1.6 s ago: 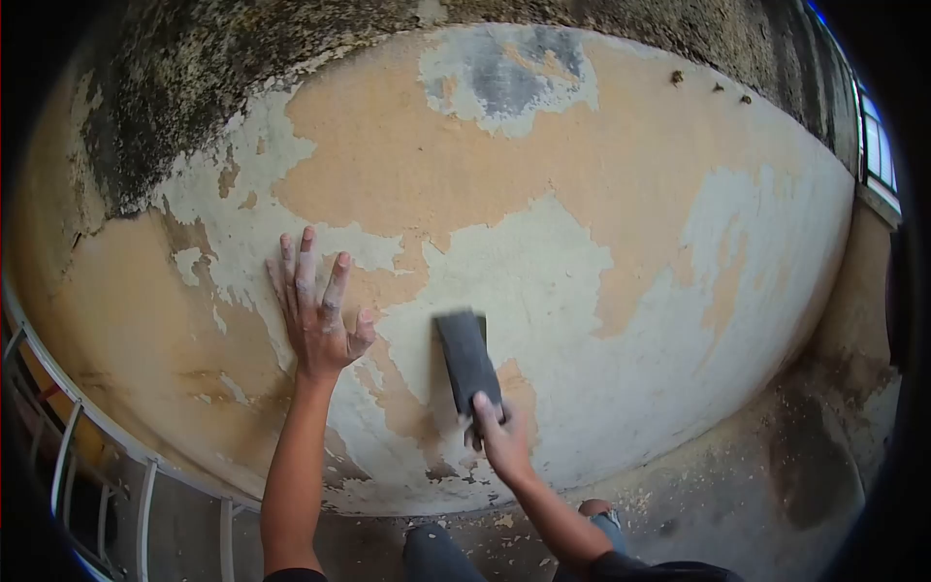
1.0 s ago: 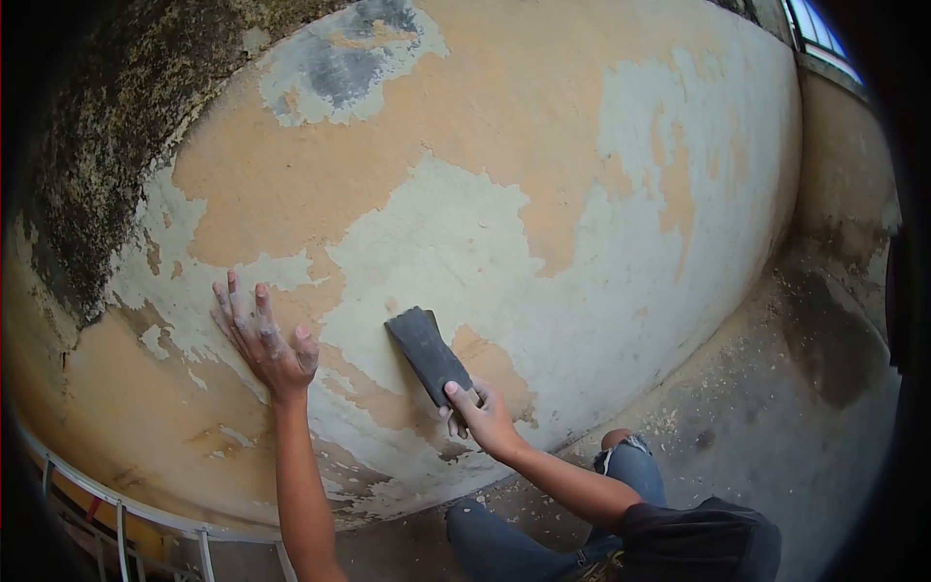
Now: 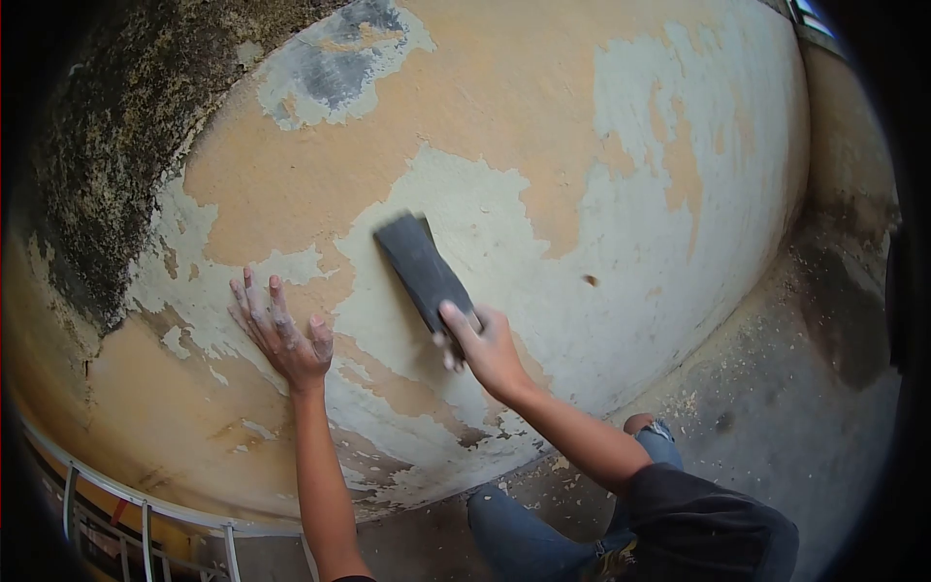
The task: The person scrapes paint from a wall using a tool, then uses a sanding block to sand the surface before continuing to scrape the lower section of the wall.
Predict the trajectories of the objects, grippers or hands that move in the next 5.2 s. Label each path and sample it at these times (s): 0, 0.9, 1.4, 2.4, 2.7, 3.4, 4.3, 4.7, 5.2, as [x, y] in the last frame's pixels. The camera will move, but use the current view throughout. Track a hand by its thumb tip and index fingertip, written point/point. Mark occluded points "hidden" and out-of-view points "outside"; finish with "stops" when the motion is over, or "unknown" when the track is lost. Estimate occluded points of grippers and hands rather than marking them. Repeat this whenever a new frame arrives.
dark gray sandpaper folded over a scraper: [425, 276] [452, 319] [425, 250] [480, 316] [500, 328] [501, 324] [470, 242] [459, 245] [484, 340]
right hand: [446, 307]/[440, 330] [469, 340]/[465, 358] [461, 298]/[456, 323] [501, 342]/[496, 359] [510, 343]/[504, 361] [510, 337]/[508, 359] [497, 285]/[494, 315] [490, 283]/[491, 310] [516, 378]/[516, 393]

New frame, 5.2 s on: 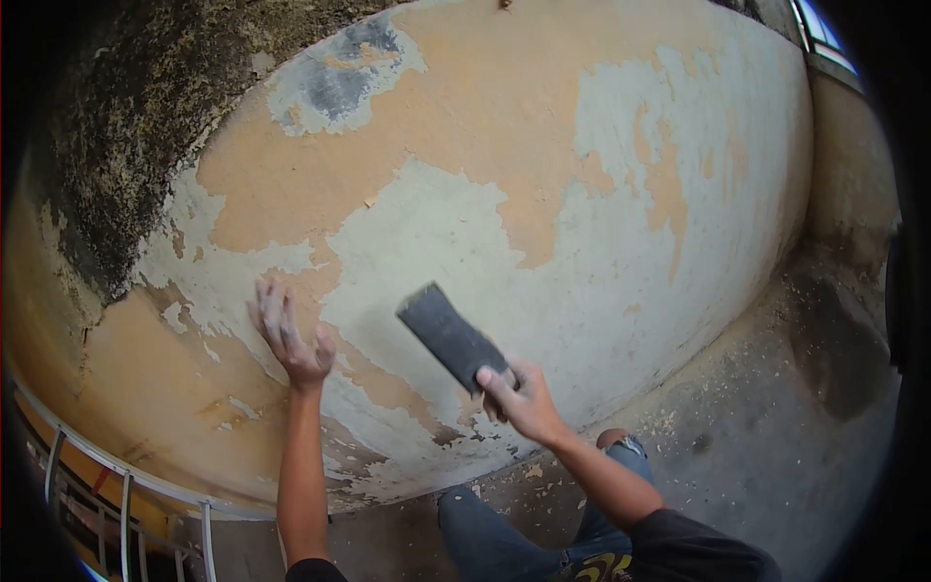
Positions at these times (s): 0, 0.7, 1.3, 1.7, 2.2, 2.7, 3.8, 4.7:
dark gray sandpaper folded over a scraper: [452, 338] [516, 467] [534, 483] [517, 480] [511, 472] [497, 361] [504, 361] [466, 324]
left hand: [322, 336]/[292, 294] [501, 441]/[495, 417] [525, 475]/[541, 471] [512, 471]/[518, 471] [510, 468]/[517, 460] [405, 256]/[381, 197] [411, 242]/[400, 186] [410, 242]/[402, 189]
right hand: [478, 374]/[479, 389] [528, 498]/[533, 465] [542, 501]/[557, 474] [530, 492]/[533, 489] [530, 489]/[525, 483] [504, 376]/[495, 376] [509, 371]/[504, 373] [482, 355]/[479, 356]

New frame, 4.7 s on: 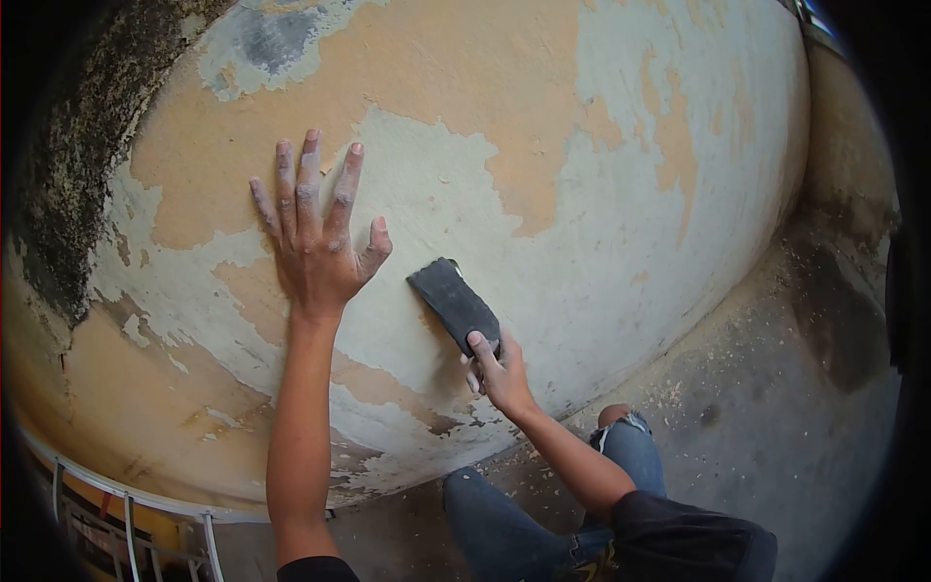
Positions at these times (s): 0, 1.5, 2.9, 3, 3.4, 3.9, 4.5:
dark gray sandpaper folded over a scraper: [455, 306] [478, 300] [509, 272] [527, 307] [531, 320] [524, 273] [506, 271]
right hand: [478, 342]/[473, 342] [494, 328]/[488, 335] [528, 309]/[521, 325] [535, 324]/[527, 341] [540, 331]/[532, 348] [538, 305]/[529, 325] [520, 289]/[511, 312]

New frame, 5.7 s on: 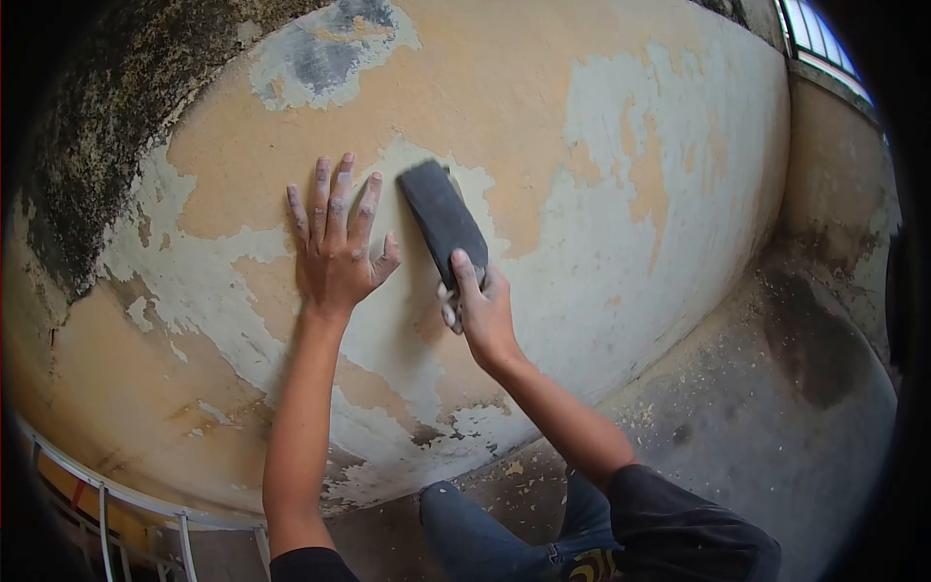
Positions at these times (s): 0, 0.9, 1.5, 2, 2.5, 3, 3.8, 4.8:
dark gray sandpaper folded over a scraper: [444, 223] [395, 238] [350, 186] [363, 221] [324, 141] [329, 91] [352, 134] [379, 118]
left hand: [388, 228]/[379, 173] [274, 182]/[243, 125] stops
right hand: [457, 248]/[451, 272] [410, 257]/[409, 280] [371, 231]/[375, 254] [372, 228]/[372, 249] [336, 168]/[338, 196] [343, 129]/[345, 154] [359, 144]/[358, 170] [396, 131]/[392, 162]

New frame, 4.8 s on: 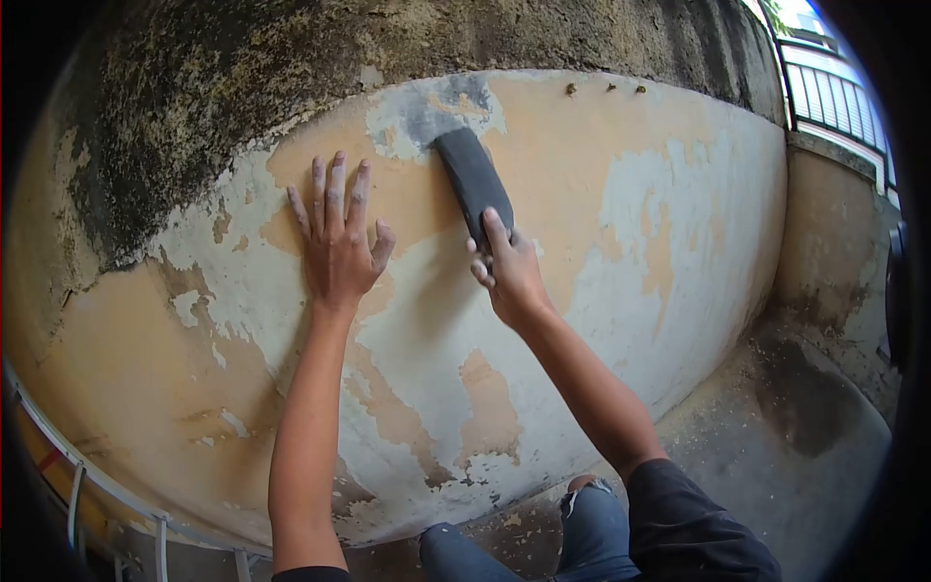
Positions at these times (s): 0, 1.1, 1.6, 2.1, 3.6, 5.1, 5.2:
dark gray sandpaper folded over a scraper: [474, 186] [505, 265] [512, 250] [528, 274] [538, 312] [561, 362] [559, 335]
right hand: [489, 201]/[477, 225] [520, 285]/[510, 305] [528, 288]/[520, 308] [541, 305]/[531, 324] [550, 336]/[538, 348] [568, 367]/[560, 383] [569, 351]/[561, 367]

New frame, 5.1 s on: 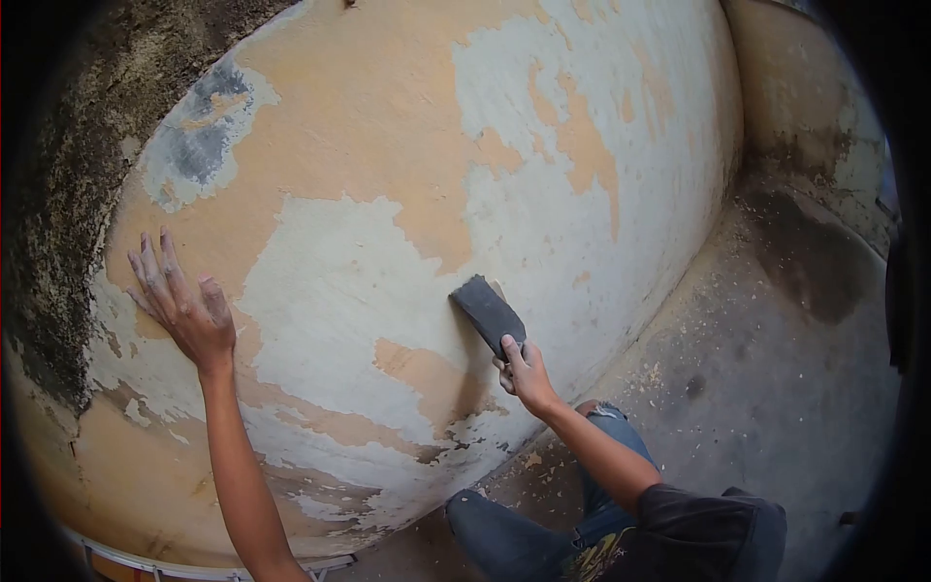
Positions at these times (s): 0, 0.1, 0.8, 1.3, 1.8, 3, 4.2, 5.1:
dark gray sandpaper folded over a scraper: [489, 316] [473, 287] [496, 319] [478, 233] [486, 183] [482, 88] [490, 370] [470, 388]
right hand: [497, 320]/[497, 339] [491, 302]/[491, 322] [507, 327]/[505, 345] [501, 263]/[500, 285] [510, 224]/[504, 249] [505, 124]/[499, 152] [500, 377]/[498, 388] [483, 396]/[479, 397]

